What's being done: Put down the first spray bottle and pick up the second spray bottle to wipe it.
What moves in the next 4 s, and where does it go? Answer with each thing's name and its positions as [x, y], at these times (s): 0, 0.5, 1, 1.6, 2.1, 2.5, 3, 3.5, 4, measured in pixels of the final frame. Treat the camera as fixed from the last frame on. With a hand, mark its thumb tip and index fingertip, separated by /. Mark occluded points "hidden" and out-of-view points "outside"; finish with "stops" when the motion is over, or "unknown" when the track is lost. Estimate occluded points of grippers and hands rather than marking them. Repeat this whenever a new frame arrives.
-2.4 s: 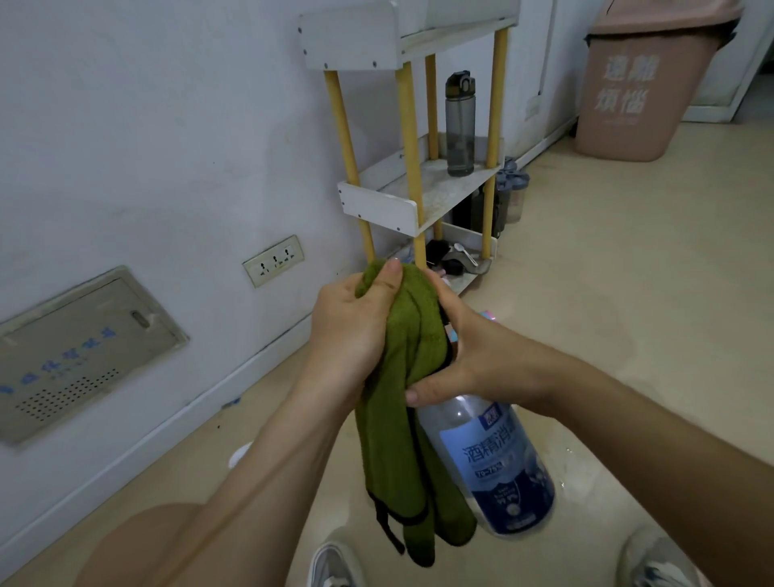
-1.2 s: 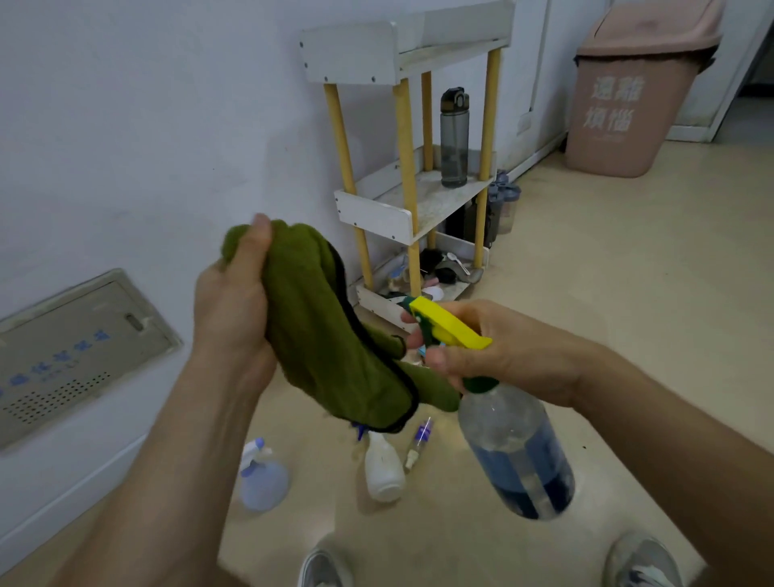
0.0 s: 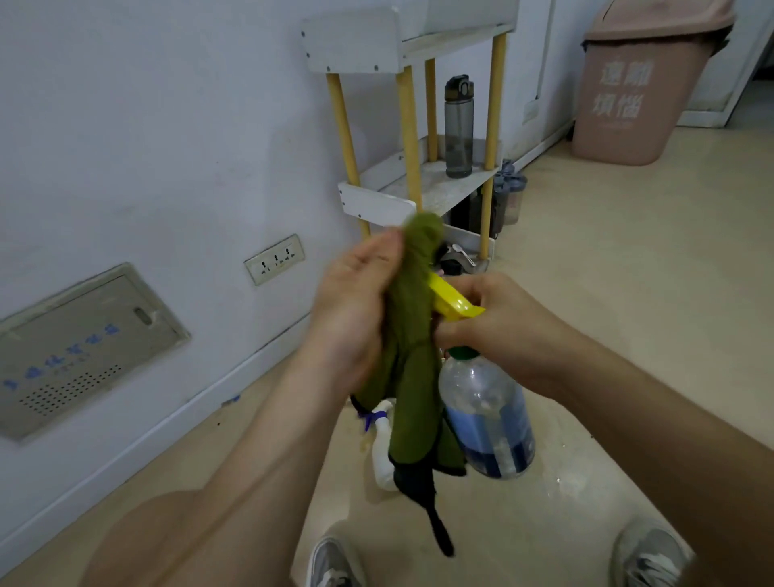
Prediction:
clear spray bottle with yellow-green trigger: [481, 393] [485, 399] [491, 457] [493, 418] [496, 468] [482, 414] [493, 459] [460, 463] [448, 358]
green and black cloth: [409, 369] [406, 358] [409, 390] [413, 377] [427, 386] [458, 345] [429, 380] [379, 415] [392, 334]
left hand: [395, 232]/[417, 227] [350, 246]/[387, 251] [393, 249]/[431, 279] [367, 264]/[406, 279] [420, 277]/[439, 306] [455, 326]/[478, 323] [427, 268]/[447, 296] [434, 256]/[428, 281] [370, 242]/[401, 246]
right hand: [431, 340]/[429, 329] [435, 309]/[415, 298] [398, 342]/[417, 342] [443, 268]/[435, 307] [417, 316]/[424, 350] [493, 257]/[470, 291] [441, 277]/[428, 296] [435, 321]/[410, 354] [429, 311]/[427, 295]

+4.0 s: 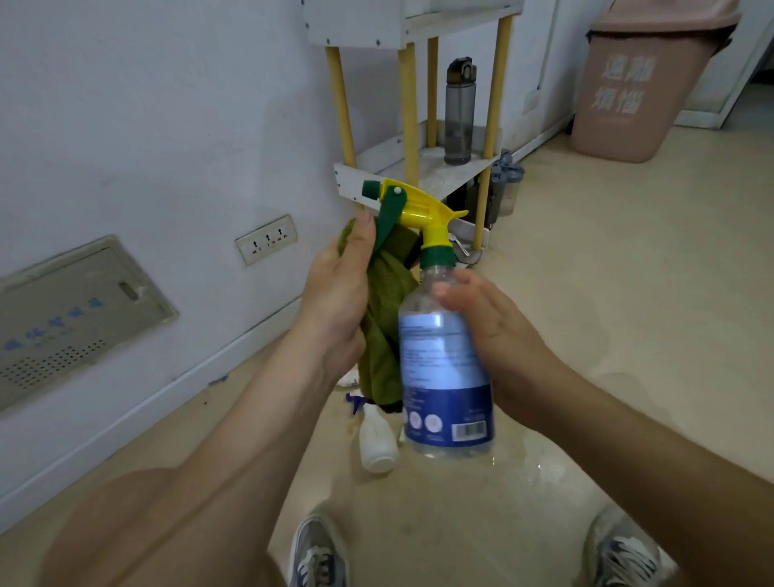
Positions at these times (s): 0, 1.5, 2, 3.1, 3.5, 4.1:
clear spray bottle with yellow-green trigger: [440, 339] [513, 244] [507, 244] [503, 279] [505, 301] [518, 280]
green and black cloth: [385, 315] [457, 336] [485, 384] [473, 410] [464, 418] [473, 413]
left hand: [366, 219]/[397, 226] [428, 244]/[457, 241] [503, 240]/[511, 220] [458, 252]/[481, 274] [457, 258]/[485, 284] [477, 322]/[468, 321]
right hand: [423, 291]/[421, 276] [569, 201]/[510, 217] [530, 222]/[476, 235] [503, 233]/[480, 246] [510, 233]/[477, 247] [501, 233]/[518, 232]

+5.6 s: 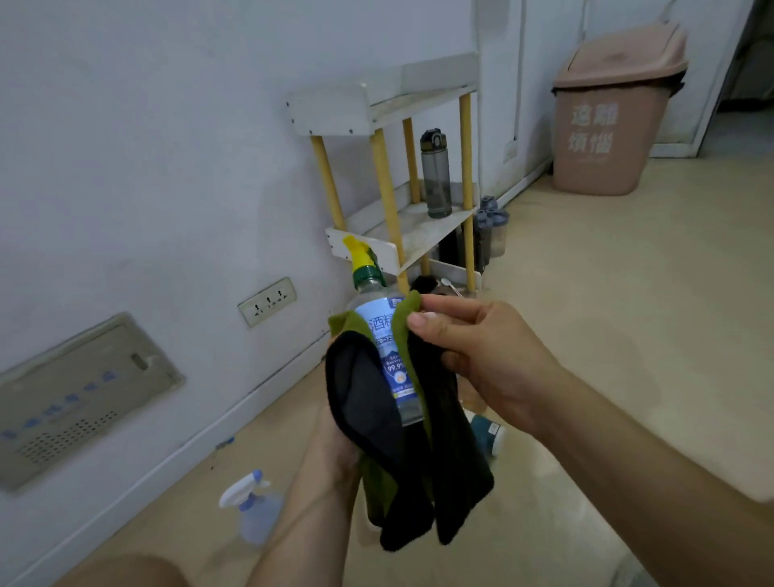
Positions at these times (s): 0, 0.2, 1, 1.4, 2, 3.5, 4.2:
clear spray bottle with yellow-green trigger: hidden [390, 301] [461, 260] [323, 278] [415, 257] [408, 255] [415, 340]
green and black cloth: [417, 430] [424, 409] [440, 343] [454, 446] [449, 446] [463, 458] [457, 427]
right hand: [408, 331]/[400, 310] [397, 313]/[410, 279] [431, 288]/[397, 304] [397, 353]/[403, 338] [463, 280]/[425, 291] [387, 375]/[412, 306] [426, 279]/[424, 232]

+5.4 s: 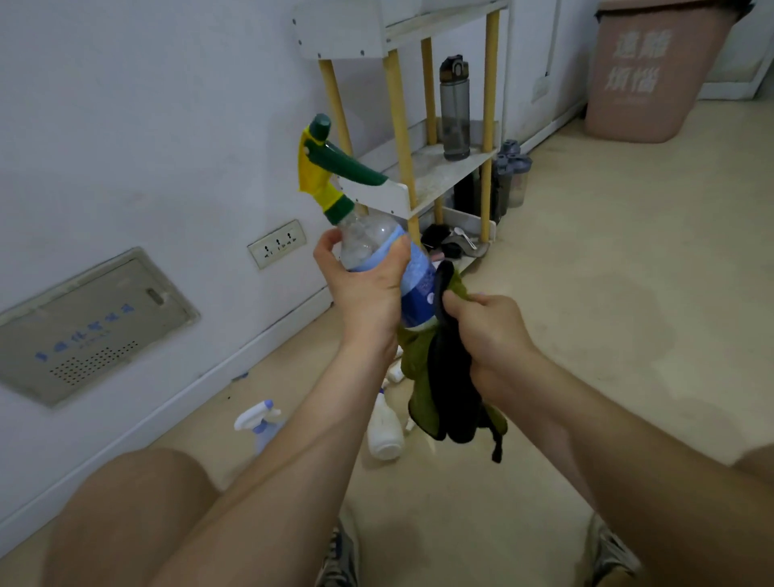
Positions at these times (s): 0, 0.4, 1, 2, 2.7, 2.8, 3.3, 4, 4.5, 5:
clear spray bottle with yellow-green trigger: [377, 244] [377, 254] [354, 241] [348, 303] [390, 293] [391, 293] [383, 328] [391, 332] [373, 341] [413, 332]
green and black cloth: [447, 369] [428, 368] [434, 393] [393, 315] [429, 325] [426, 271] [501, 312] [458, 331] [460, 313] [458, 277]
left hand: [405, 240]/[349, 231] [388, 236]/[345, 236] [373, 268]/[358, 220] [378, 302]/[336, 265] [411, 316]/[379, 259] [407, 316]/[379, 258] [416, 349]/[391, 276] [419, 360]/[400, 279] [413, 342]/[389, 282] [448, 310]/[426, 273]
right hand: [435, 285]/[429, 296] [444, 258]/[421, 268] [420, 256]/[392, 289] [376, 227]/[374, 185] [386, 205]/[370, 207] [417, 180]/[404, 211] [544, 137]/[523, 165] [501, 179]/[480, 214] [501, 145]/[471, 159] [446, 199]/[446, 178]

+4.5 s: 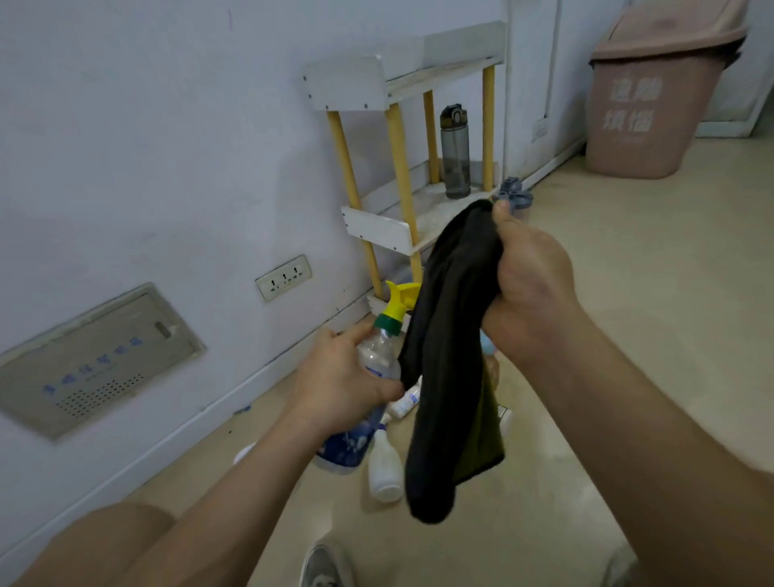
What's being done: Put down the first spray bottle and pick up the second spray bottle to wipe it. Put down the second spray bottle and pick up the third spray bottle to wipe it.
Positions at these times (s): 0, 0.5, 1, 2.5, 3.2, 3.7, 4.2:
clear spray bottle with yellow-green trigger: [369, 381] [407, 374] [396, 365] [225, 321] [255, 477] [258, 488] [261, 490]
green and black cloth: [451, 357] [450, 320] [462, 398] [342, 409] [288, 437] [323, 444] [342, 427]
left hand: [408, 383]/[385, 322] [441, 353]/[420, 317] [432, 349]/[396, 301] [249, 308]/[216, 286] [263, 476]/[259, 455] [262, 492]/[254, 491] [199, 458]/[204, 437]
right hand: [488, 199]/[459, 211] [438, 246]/[438, 226] [409, 262]/[419, 248] [336, 325]/[319, 321] [312, 410]/[296, 407] [333, 428]/[336, 427] [349, 364]/[340, 356]

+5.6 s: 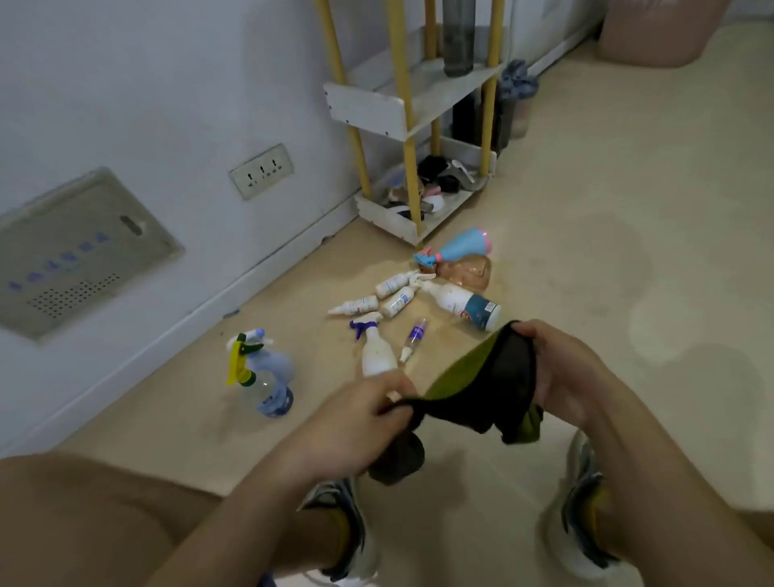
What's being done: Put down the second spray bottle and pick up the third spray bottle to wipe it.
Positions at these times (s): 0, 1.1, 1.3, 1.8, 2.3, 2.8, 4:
green and black cloth: [478, 393] [415, 383] [411, 380] [446, 346] [466, 364] [474, 257] [412, 219]
white spray bottle with blue trigger: [376, 351] [376, 356] [378, 331] [439, 253] [452, 221] [481, 83] [425, 111]
left hand: [413, 398]/[423, 398] [390, 355]/[376, 377] [389, 337]/[387, 351] [453, 309]/[426, 278] [486, 286]/[438, 264] [434, 180]/[445, 204] [421, 172]/[393, 85]
right hand: [507, 330]/[490, 334] [409, 333]/[401, 337] [386, 329]/[378, 335] [456, 227]/[447, 227] [437, 195]/[483, 143] [529, 90]/[468, 45] [405, 160]/[440, 84]

